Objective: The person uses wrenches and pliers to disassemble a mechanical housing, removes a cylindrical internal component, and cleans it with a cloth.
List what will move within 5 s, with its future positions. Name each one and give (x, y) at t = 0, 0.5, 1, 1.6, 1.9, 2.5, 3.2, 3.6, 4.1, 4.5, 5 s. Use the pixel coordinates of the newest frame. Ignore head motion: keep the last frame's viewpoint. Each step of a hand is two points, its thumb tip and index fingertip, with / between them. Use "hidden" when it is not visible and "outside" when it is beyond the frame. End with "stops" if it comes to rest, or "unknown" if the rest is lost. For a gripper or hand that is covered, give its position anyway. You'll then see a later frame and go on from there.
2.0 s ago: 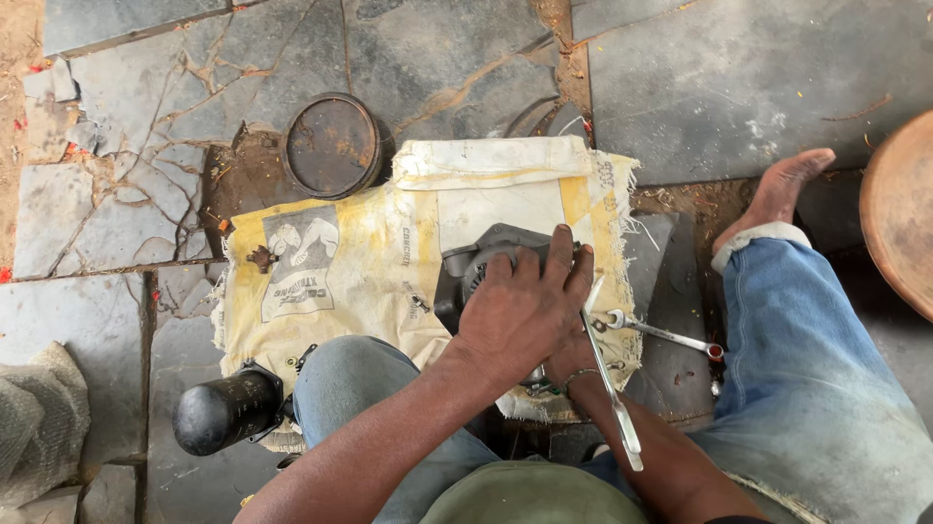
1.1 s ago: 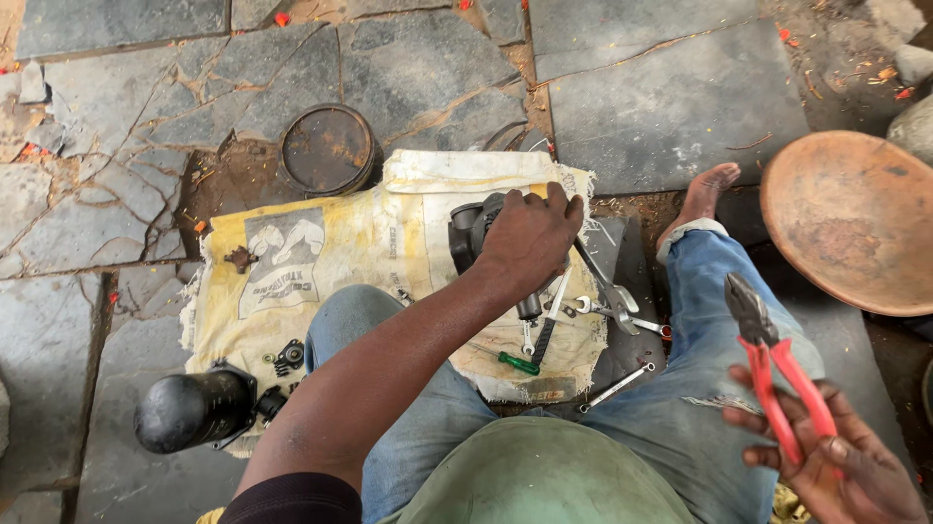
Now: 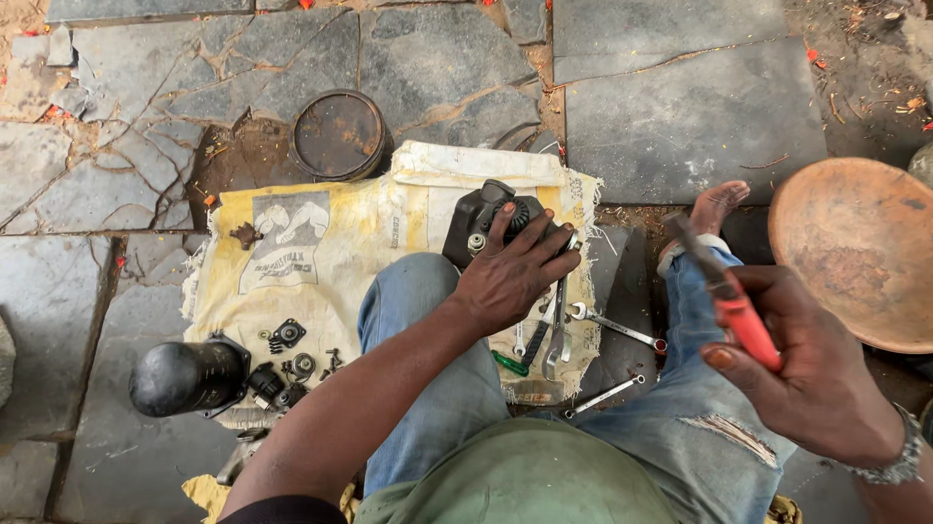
black mechanical housing with canister: (493, 233) (498, 235) (508, 239) (499, 236) (505, 235) (508, 248) (514, 237) (537, 253) (530, 255) stops
red-handled pliers: (726, 295) (529, 346) (544, 341) (562, 360) (661, 408) (850, 499) (614, 302) (628, 300) (600, 300) (528, 338) (508, 331)
large double open-ended wrench: (560, 309) (560, 309) (560, 309) (560, 309) (560, 309) (560, 309) (568, 349) (579, 328) (580, 327) (555, 344) (601, 300)
left hand: (545, 282)/(571, 259) (562, 300)/(570, 248) (568, 307)/(582, 269) (552, 290)/(574, 274) (547, 282)/(578, 279) (549, 300)/(574, 295) (558, 300)/(587, 274) (554, 289)/(531, 220) (545, 282)/(517, 224) (544, 289)/(524, 235) (533, 274)/(536, 231)
right hand: (694, 359)/(709, 295) (516, 384)/(543, 327) (541, 378)/(543, 328) (616, 387)/(606, 335) (631, 355)/(626, 307) (667, 395)/(671, 366) (554, 330)/(559, 317) (566, 324)/(574, 315) (563, 336)/(576, 323) (535, 325)/(551, 354) (603, 287)/(596, 286)

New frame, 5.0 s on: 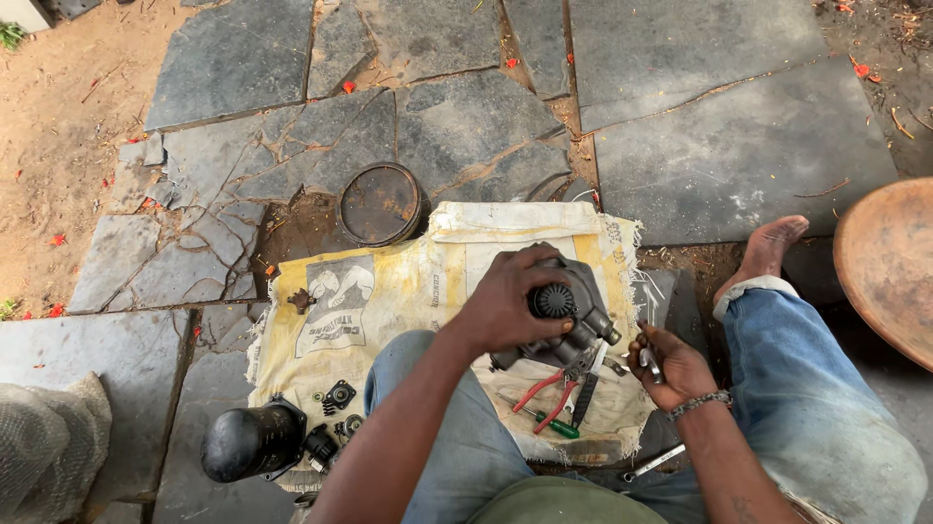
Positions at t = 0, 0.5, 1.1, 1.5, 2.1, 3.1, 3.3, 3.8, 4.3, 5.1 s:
black mechanical housing with canister: (557, 309) (550, 310) (543, 300) (544, 300) (549, 306) (545, 313) (544, 313) (544, 307) (549, 293) (539, 298)
large double open-ended wrench: (646, 346) (629, 324) (883, 448) (842, 431) (624, 402) (860, 408) (722, 401) (610, 393) (623, 392) (671, 377)
left hand: (564, 331)/(564, 284) (567, 297)/(540, 249) (562, 264)/(551, 248) (558, 261)/(549, 254) (556, 267)/(548, 256) (547, 277)/(541, 265) (551, 276)/(543, 265) (557, 270)/(547, 261) (556, 262)/(539, 246) (515, 252)/(513, 248)
right hand: (648, 330)/(641, 329) (622, 351)/(615, 344) (761, 465)/(764, 430) (764, 475)/(748, 446) (641, 437)/(628, 441) (744, 465)/(727, 454) (675, 455)/(670, 439) (635, 439)/(640, 443) (632, 436)/(624, 442) (688, 437)/(681, 442)

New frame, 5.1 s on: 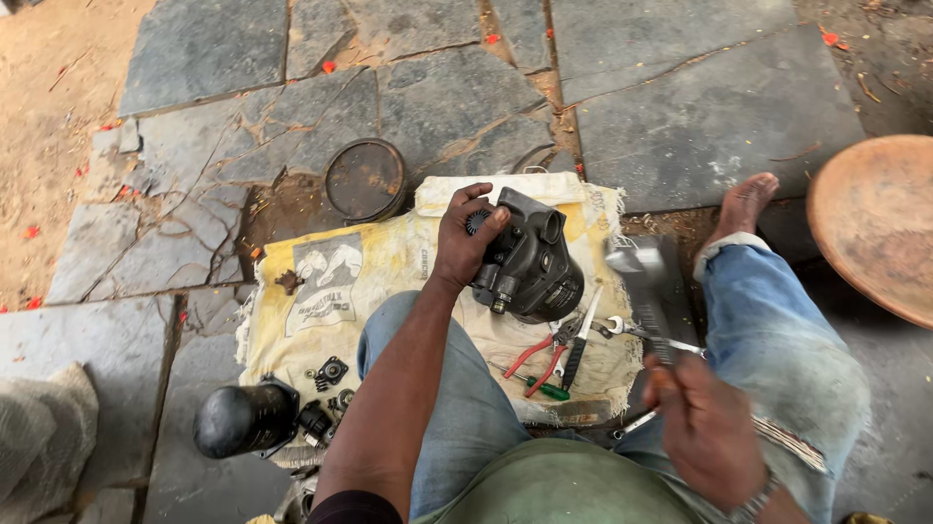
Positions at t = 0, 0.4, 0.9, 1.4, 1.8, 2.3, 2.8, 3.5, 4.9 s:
black mechanical housing with canister: (528, 262) (519, 254) (521, 276) (519, 258) (523, 276) (515, 260) (518, 264) (522, 274) (556, 270)
large double open-ended wrench: (652, 320) (560, 318) (580, 335) (616, 309) (575, 334) (579, 301) (646, 299) (552, 324) (614, 269)
left hand: (504, 217)/(501, 216) (473, 207)/(481, 212) (463, 211)/(472, 213) (460, 210)/(469, 216) (457, 209)/(468, 217) (457, 213)/(468, 221) (460, 208)/(469, 218) (460, 209)/(468, 218) (568, 291)/(562, 236)
right hand: (669, 377)/(663, 383) (577, 355)/(585, 359) (591, 356)/(597, 362) (604, 360)/(609, 365) (586, 357)/(592, 362) (582, 355)/(586, 356) (593, 350)/(593, 345) (573, 362)/(583, 362) (607, 282)/(596, 280)

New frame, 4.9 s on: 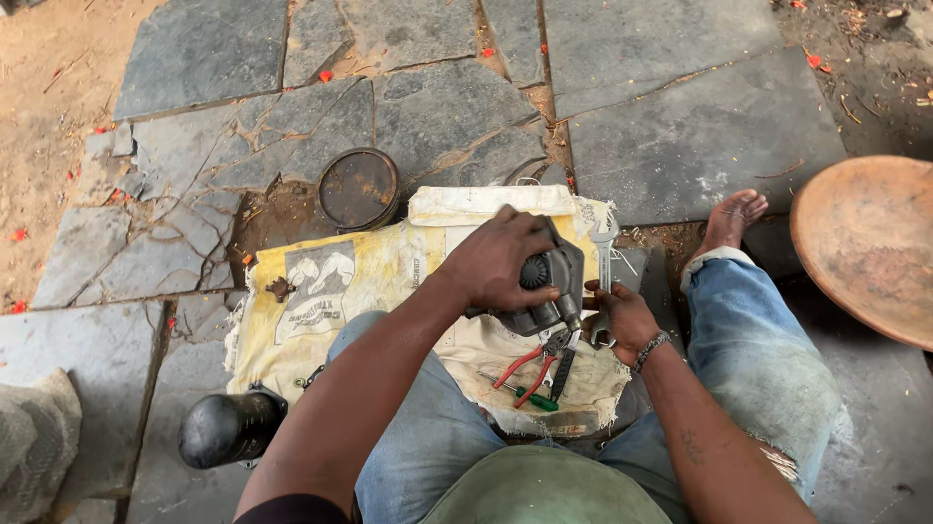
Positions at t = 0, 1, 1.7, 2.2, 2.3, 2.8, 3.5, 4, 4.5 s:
black mechanical housing with canister: (542, 277) (520, 277) (516, 286) (526, 284) (528, 282) (531, 284) (535, 287) (544, 288) (555, 285)
large double open-ended wrench: (604, 277) (609, 311) (592, 300) (579, 293) (581, 292) (609, 326) (592, 283) (593, 276) (595, 259)
left hand: (554, 298)/(550, 243) (527, 276)/(490, 249) (545, 280)/(558, 233) (545, 277)/(555, 232) (544, 279)/(556, 232) (547, 281)/(558, 225) (543, 273)/(553, 224) (549, 316)/(549, 227) (572, 301)/(537, 227)
right hand: (596, 289)/(585, 287) (617, 355)/(617, 310) (607, 347)/(600, 309) (586, 324)/(589, 307) (585, 318)/(585, 312) (612, 350)/(614, 348) (617, 326)/(607, 290) (622, 307)/(604, 276) (623, 279)/(603, 258)

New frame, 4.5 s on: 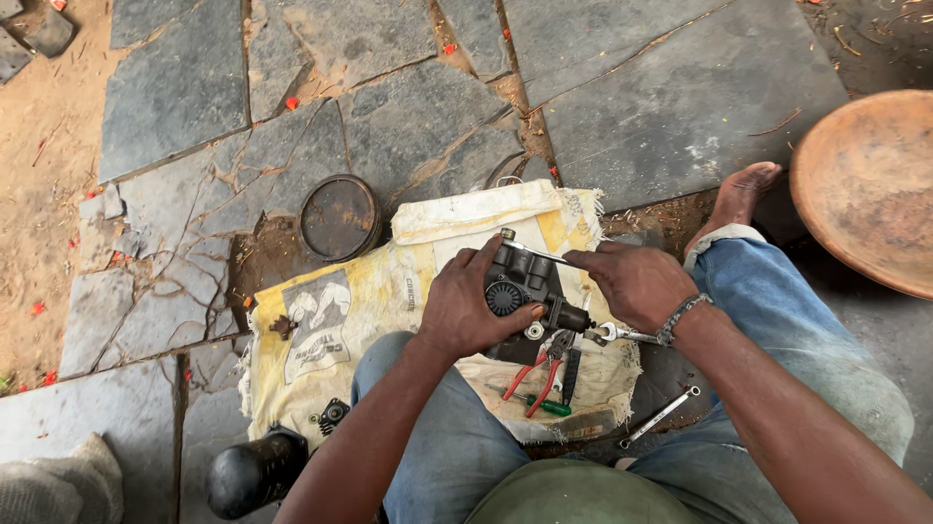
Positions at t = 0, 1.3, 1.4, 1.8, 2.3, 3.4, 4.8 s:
black mechanical housing with canister: (522, 298) (512, 306) (515, 307) (509, 301) (514, 299) (502, 284) (489, 304)
large double open-ended wrench: (561, 261) (538, 250) (550, 250) (544, 239) stops
silver open-ended wrench: hidden hidden hidden (820, 441) (800, 452) (776, 435) (572, 248)
left hand: (541, 315)/(494, 239) (527, 334)/(493, 242) (522, 336)/(494, 246) (505, 317)/(486, 235) (511, 317)/(489, 235) (509, 315)/(478, 228) (515, 314)/(479, 239)
right hand: (592, 277)/(569, 258) (565, 250)/(583, 241) (578, 256)/(590, 233) outside (796, 482)/(807, 476) (673, 171)/(679, 171) (608, 283)/(603, 285)

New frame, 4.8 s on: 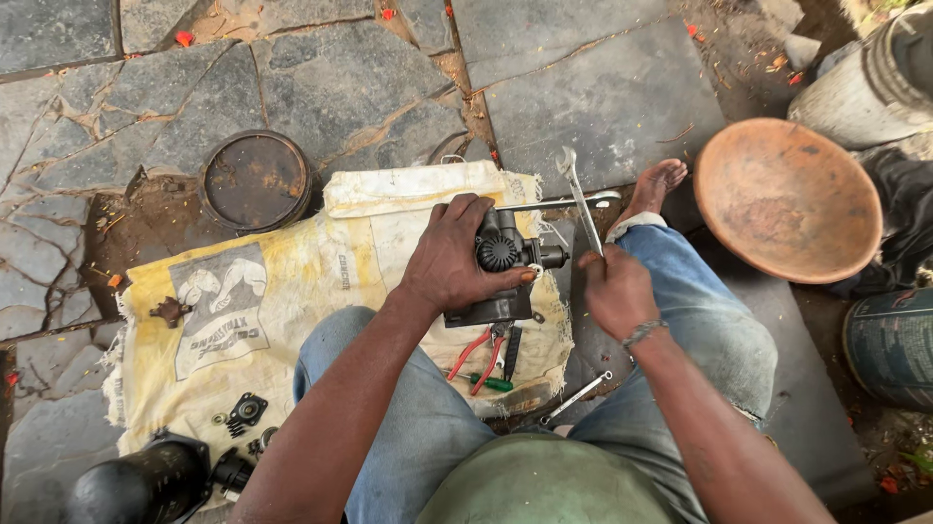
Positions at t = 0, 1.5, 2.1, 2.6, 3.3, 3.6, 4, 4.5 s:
black mechanical housing with canister: (496, 269) (489, 279) (495, 293) (502, 273) (485, 280) (487, 283) (493, 296) (503, 287)
large double open-ended wrench: (551, 205) (551, 205) (550, 258) (564, 290) (547, 289) (543, 303) (539, 310) (562, 319)
silver open-ended wrench: (586, 218) (637, 218) (620, 343) hidden hidden hidden hidden hidden
left hand: (528, 279)/(487, 201) (520, 286)/(480, 214) (507, 300)/(495, 223) (506, 281)/(488, 242) (499, 261)/(474, 247) (491, 286)/(479, 267) (495, 293)/(484, 271) (502, 287)/(492, 255)
right hand: (599, 257)/(592, 261) (610, 277)/(608, 287) (559, 278)/(559, 267) (569, 325)/(559, 300) (550, 338)/(547, 302) (534, 339)/(538, 334) (534, 326)/(538, 330) (571, 352)/(561, 314)

